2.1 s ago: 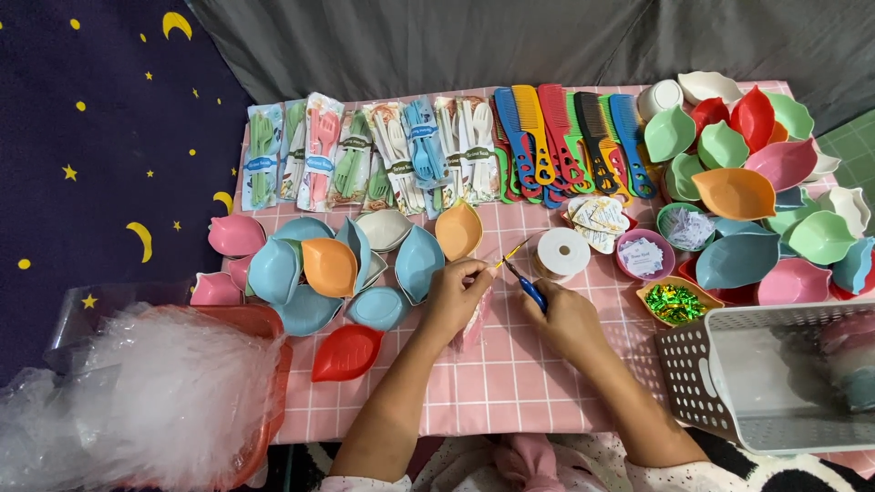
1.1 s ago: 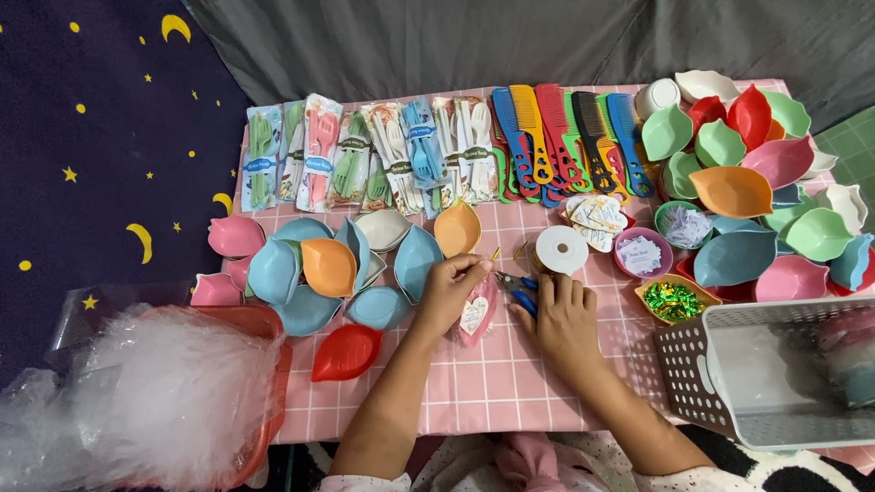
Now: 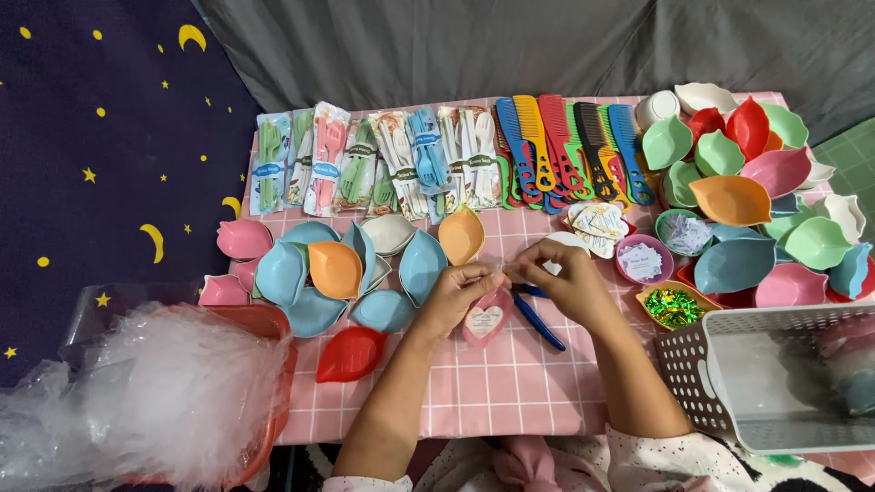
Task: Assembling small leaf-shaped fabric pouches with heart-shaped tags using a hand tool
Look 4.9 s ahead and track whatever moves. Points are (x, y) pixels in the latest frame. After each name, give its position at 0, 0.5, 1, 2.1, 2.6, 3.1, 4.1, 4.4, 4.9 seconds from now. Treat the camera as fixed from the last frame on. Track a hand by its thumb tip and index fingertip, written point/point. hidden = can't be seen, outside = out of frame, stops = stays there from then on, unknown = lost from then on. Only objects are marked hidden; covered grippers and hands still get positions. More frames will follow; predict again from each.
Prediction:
pink leaf dish in clear wrap with heart tag: (485, 316) (514, 310) (512, 309) (533, 318) (509, 317) (502, 293) (504, 317) stops
left hand: (505, 279)/(509, 282) (495, 267)/(495, 276) (503, 267)/(505, 265) (501, 277)/(513, 264) (497, 277)/(496, 263) (503, 272)/(502, 258) (515, 282)/(518, 273) stops
right hand: (516, 271)/(511, 267) (507, 276)/(505, 275) (508, 271)/(507, 270) (513, 285)/(510, 276) (503, 286)/(507, 278) (508, 268)/(510, 266) (512, 275)/(502, 266) (510, 268)/(506, 263) (511, 265)/(507, 261)

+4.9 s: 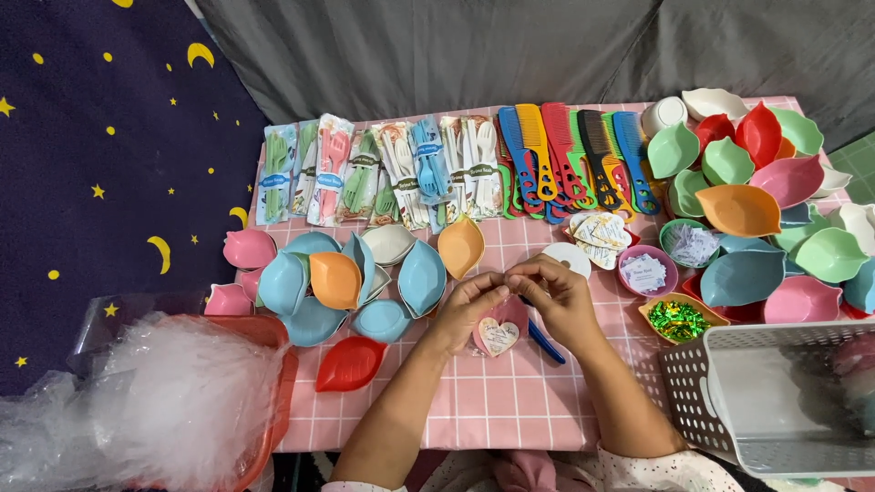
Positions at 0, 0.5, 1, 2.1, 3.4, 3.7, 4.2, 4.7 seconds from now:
left hand: (511, 288)/(517, 283) (511, 286)/(517, 285) (493, 278)/(495, 271) (484, 276)/(490, 281) (512, 292)/(511, 287) (507, 289)/(507, 285) (486, 274)/(481, 274) (491, 278)/(478, 285)
right hand: (506, 278)/(502, 275) (514, 275)/(510, 265) (499, 285)/(502, 277) (491, 289)/(499, 288) (508, 277)/(504, 278) (510, 278)/(506, 277) (490, 291)/(499, 285) (491, 284)/(499, 291)

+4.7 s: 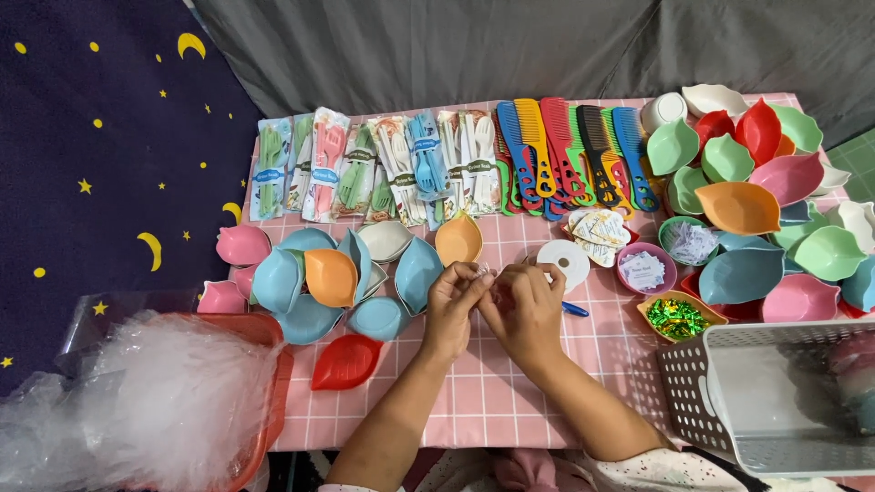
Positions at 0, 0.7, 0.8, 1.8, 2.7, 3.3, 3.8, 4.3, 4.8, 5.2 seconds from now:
pink leaf dish in clear wrap with heart tag: (488, 312) (500, 300) (501, 302) (505, 300) (499, 294) (502, 300) (499, 321) (496, 328) (495, 322) (481, 314)
left hand: (489, 275)/(476, 282) (484, 271)/(486, 267) (481, 269)/(482, 268) (485, 274)/(481, 270) (472, 271)/(470, 272) (483, 274)/(481, 270) (499, 282)/(496, 269) (506, 287)/(506, 277) (494, 278)/(493, 274) (458, 269)/(458, 271)
right hand: (489, 282)/(498, 289) (481, 288)/(498, 279) (486, 287)/(497, 279) (497, 283)/(502, 284) (483, 287)/(496, 279) (487, 287)/(489, 287) (498, 280)/(500, 276) (497, 274)/(495, 273) (514, 265)/(509, 257) (502, 331)/(505, 312)

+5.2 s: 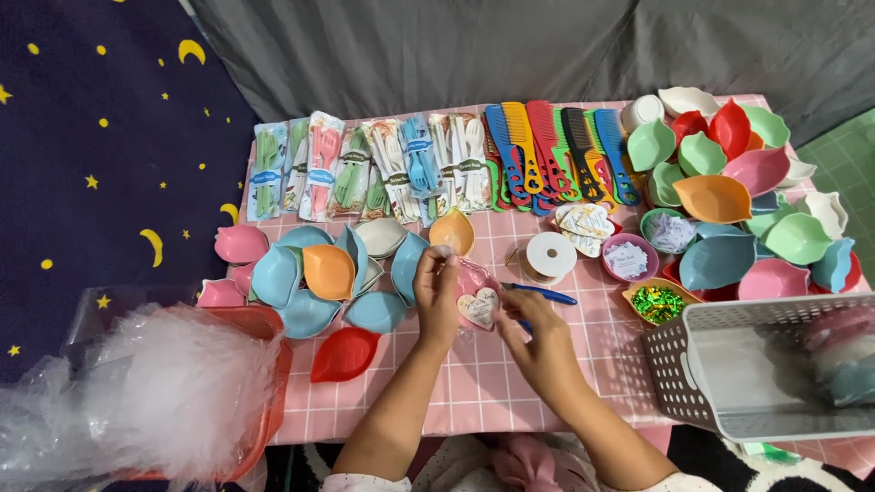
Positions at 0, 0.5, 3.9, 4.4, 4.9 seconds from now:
left hand: (453, 256)/(453, 259) (455, 267)/(465, 264) (472, 277)/(485, 269) (387, 322)/(386, 303) (296, 436)/(258, 433)
right hand: (496, 313)/(498, 295) (488, 333)/(516, 293) unknown

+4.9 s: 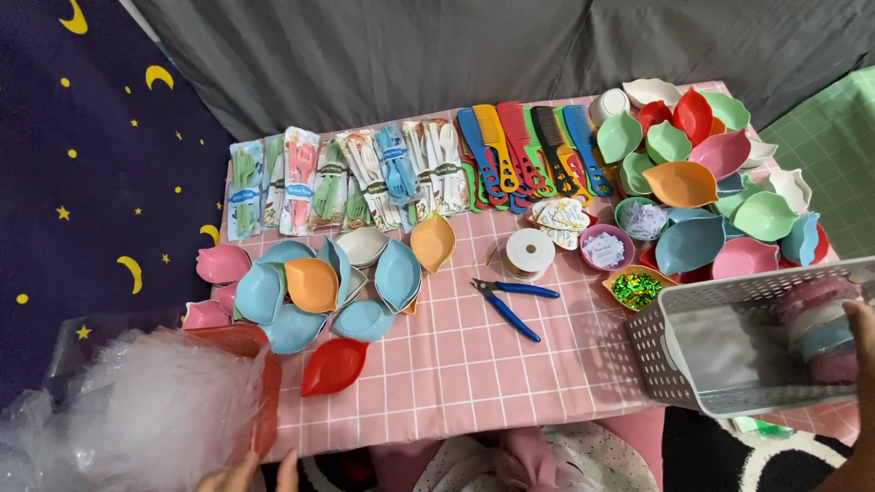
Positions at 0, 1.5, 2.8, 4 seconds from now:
orange leaf-shaped dish: (432, 241) (437, 222) (507, 223) (464, 283)

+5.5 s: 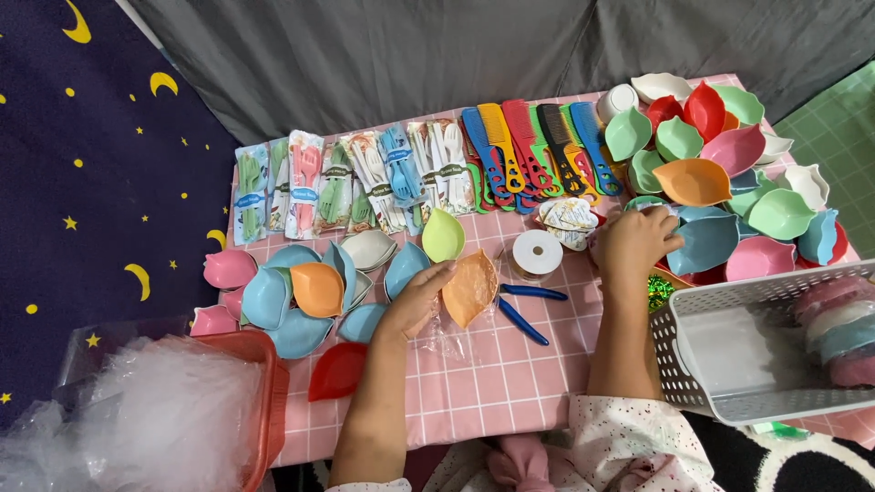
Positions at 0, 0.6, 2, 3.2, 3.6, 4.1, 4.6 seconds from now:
clear plastic bag: (458, 317) (457, 318) (465, 315) (461, 308) (466, 308) stops
small white paper label: hidden hidden (478, 255) (468, 276) (469, 289) (474, 297) (469, 297)
left hand: (453, 267)/(463, 266) (456, 269)/(465, 267) (462, 261)/(472, 257) (444, 262)/(454, 256) (452, 257)/(464, 250) (462, 263)/(474, 252) (460, 268)/(470, 254)
right hand: (619, 217)/(627, 225) (648, 214)/(656, 202) (491, 246)/(481, 240) (478, 257)/(477, 246) (466, 270)/(462, 254) (476, 271)/(479, 267) (478, 262)/(479, 237)

